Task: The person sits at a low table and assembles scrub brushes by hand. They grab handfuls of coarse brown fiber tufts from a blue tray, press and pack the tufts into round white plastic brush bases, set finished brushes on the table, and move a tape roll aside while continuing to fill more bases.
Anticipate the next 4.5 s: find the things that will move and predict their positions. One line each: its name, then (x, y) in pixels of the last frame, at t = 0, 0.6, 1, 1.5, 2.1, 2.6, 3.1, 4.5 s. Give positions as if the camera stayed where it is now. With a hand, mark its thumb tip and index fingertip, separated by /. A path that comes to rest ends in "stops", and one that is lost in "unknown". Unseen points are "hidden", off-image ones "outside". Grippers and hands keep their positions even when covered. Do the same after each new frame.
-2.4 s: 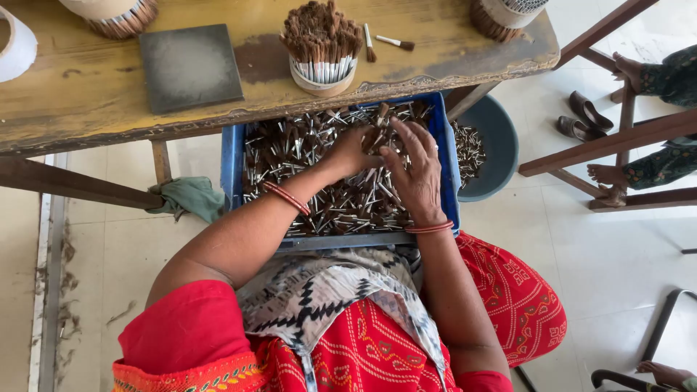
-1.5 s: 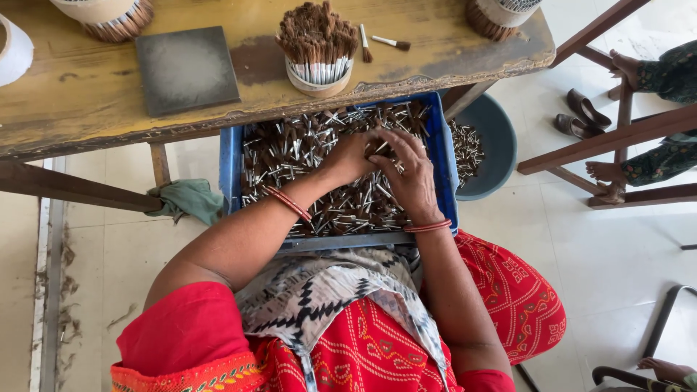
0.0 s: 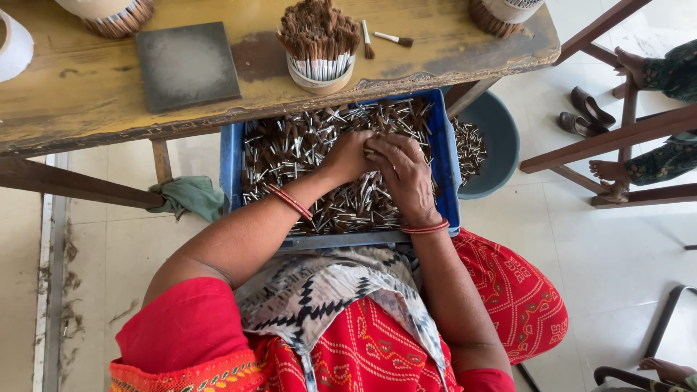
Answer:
bunch of brown brush tips with metal ferrules: (372, 148) (366, 132) (375, 135) (376, 132) (374, 133) (365, 141) (368, 156) (369, 144)
left hand: (384, 162)/(376, 151) (379, 131)/(383, 125) (382, 155)/(380, 144) (394, 156)/(396, 134) (392, 154)/(392, 140) (379, 142)/(378, 133) (382, 176)/(389, 165) (372, 124)/(382, 130)
right hand: (375, 158)/(372, 142) (368, 163)/(366, 147) (375, 156)/(377, 142) (390, 141)/(399, 121) (395, 142)/(394, 131) (359, 167)/(379, 124) (356, 179)/(359, 133) (359, 174)/(352, 163)

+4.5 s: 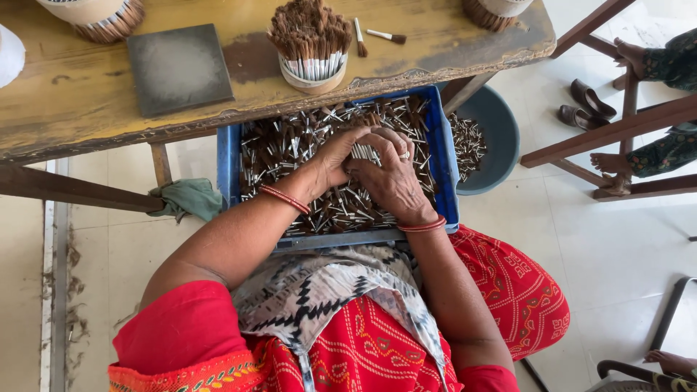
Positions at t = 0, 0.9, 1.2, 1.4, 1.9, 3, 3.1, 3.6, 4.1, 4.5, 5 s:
bunch of brown brush tips with metal ferrules: (366, 146) (372, 148) (370, 162) (366, 156) (364, 162) (378, 155) (385, 156) (362, 126) (364, 129) (377, 140) (380, 143)
left hand: (369, 126)/(380, 132) (388, 163)/(383, 147) (386, 175)/(395, 153) (382, 171)/(395, 146) (383, 166)/(394, 144) (389, 163)/(389, 103) (393, 173)/(399, 112) (378, 126)/(380, 122) (371, 127)/(379, 126) (386, 156)/(384, 130) (369, 156)/(382, 130)
right hand: (357, 176)/(349, 166) (364, 190)/(397, 117) (354, 192)/(366, 124) (362, 179)/(372, 128) (347, 193)/(365, 120) (382, 152)/(381, 140) (393, 142)/(390, 139) (384, 150)/(380, 140) (374, 161)/(363, 153) (392, 143)/(394, 125) (366, 163)/(368, 151)

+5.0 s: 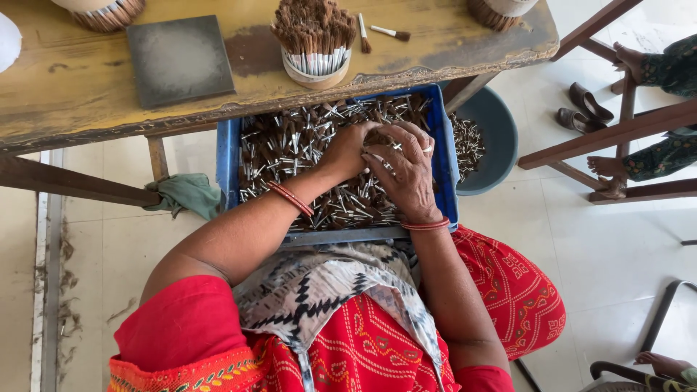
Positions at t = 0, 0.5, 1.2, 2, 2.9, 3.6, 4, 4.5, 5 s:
bunch of brown brush tips with metal ferrules: (379, 139) (366, 125) (371, 148) (381, 148) (375, 131) (364, 153) (357, 134) (273, 77) (249, 37)
left hand: (368, 152)/(381, 127) (382, 135)/(383, 116) (385, 166)/(390, 147) (391, 165)/(400, 120) (395, 148)/(397, 129) (386, 176)/(391, 164) (366, 165)/(365, 86) (284, 82)/(282, 64) (263, 35)/(273, 35)
right hand: (365, 159)/(368, 147) (360, 162)/(382, 123) (356, 176)/(365, 122) (394, 138)/(393, 133) (411, 132)/(419, 130) (355, 181)/(356, 132) (342, 165)/(350, 119) (303, 70)/(300, 46) (292, 71)/(284, 56)

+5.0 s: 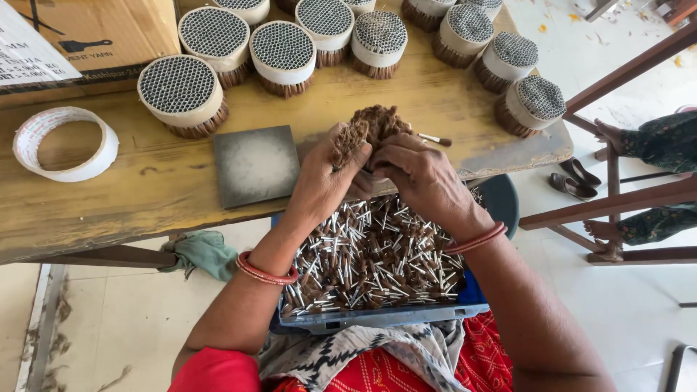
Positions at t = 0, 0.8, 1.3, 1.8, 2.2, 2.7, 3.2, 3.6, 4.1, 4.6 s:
bunch of brown brush tips with metal ferrules: (348, 144) (324, 129) (366, 157) (346, 146) (347, 133) (346, 130) (347, 145) (349, 166) hidden hidden
white ring packed with brown brush tips: (378, 128) (377, 140) (374, 119) (378, 136) (379, 138) (388, 143) (391, 131) (391, 131) (387, 138) (398, 136)
left hand: (367, 146)/(366, 140) (348, 126)/(351, 108) (391, 175)/(363, 108) (372, 148)/(374, 138) (362, 133)/(361, 137) (363, 130)/(363, 129) (373, 143)/(356, 123) (378, 155)/(354, 102) (403, 181)/(368, 86) (411, 175)/(391, 89)
right hand: (384, 173)/(380, 162) (391, 142)/(391, 106) (370, 184)/(363, 133) (394, 146)/(396, 130) (390, 154)/(389, 140) (396, 161)/(395, 154) (368, 169)/(377, 96) (361, 176)/(345, 162) (399, 151)/(395, 145) (410, 156)/(399, 152)

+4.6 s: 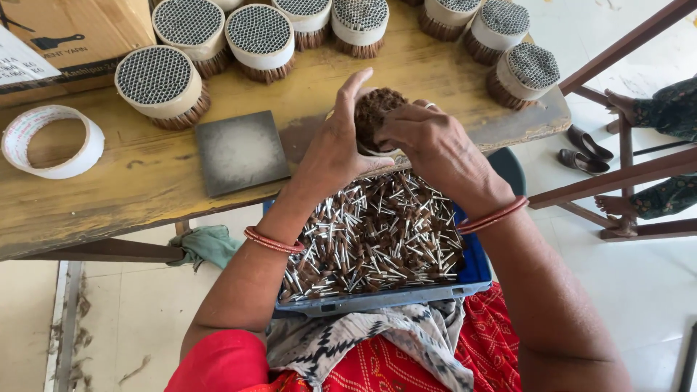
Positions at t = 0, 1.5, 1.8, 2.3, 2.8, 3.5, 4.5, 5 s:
white ring packed with brown brush tips: (378, 120) (366, 109) (367, 103) (359, 102) stops
bunch of brown brush tips with metal ferrules: hidden hidden hidden hidden (401, 174) (390, 193) (414, 209) (393, 185)
left hand: (395, 160)/(364, 70) (390, 148)/(338, 61) (394, 129)/(342, 60) (407, 220)/(430, 205) (389, 206)/(393, 209) (400, 191)/(407, 200) (419, 224)/(415, 206) (414, 189)/(411, 192)
right hand: (392, 140)/(380, 137) (436, 107)/(442, 88) (409, 113)/(412, 103) (467, 193)/(467, 181) (469, 209)/(470, 196) (403, 234)/(407, 215) (419, 222)/(422, 201) (414, 223)/(414, 211)

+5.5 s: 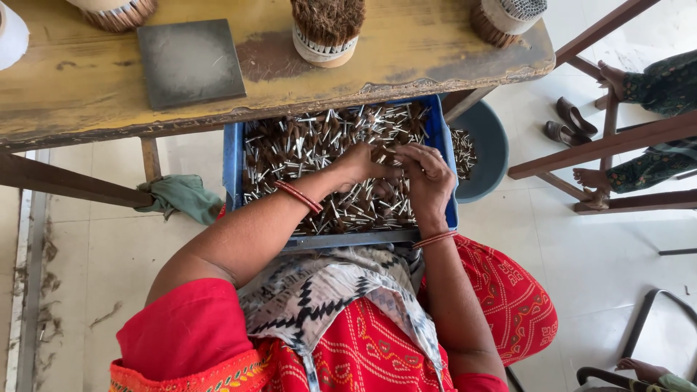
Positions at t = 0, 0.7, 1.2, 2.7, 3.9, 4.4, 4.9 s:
bunch of brown brush tips with metal ferrules: (384, 156) (371, 155) (379, 163) (378, 168) (397, 163) (382, 150) (380, 170)
left hand: (399, 173)/(398, 163) (377, 124)/(382, 129) (393, 134)/(400, 150) (397, 182)/(406, 166) (401, 179)/(419, 127) (401, 150)/(403, 143) (398, 183)/(404, 162)
right hand: (405, 159)/(402, 149) (366, 188)/(384, 139) (379, 169)/(385, 151) (360, 192)/(381, 132) (409, 151)/(403, 148) (411, 156)/(412, 149) (362, 189)/(381, 135)

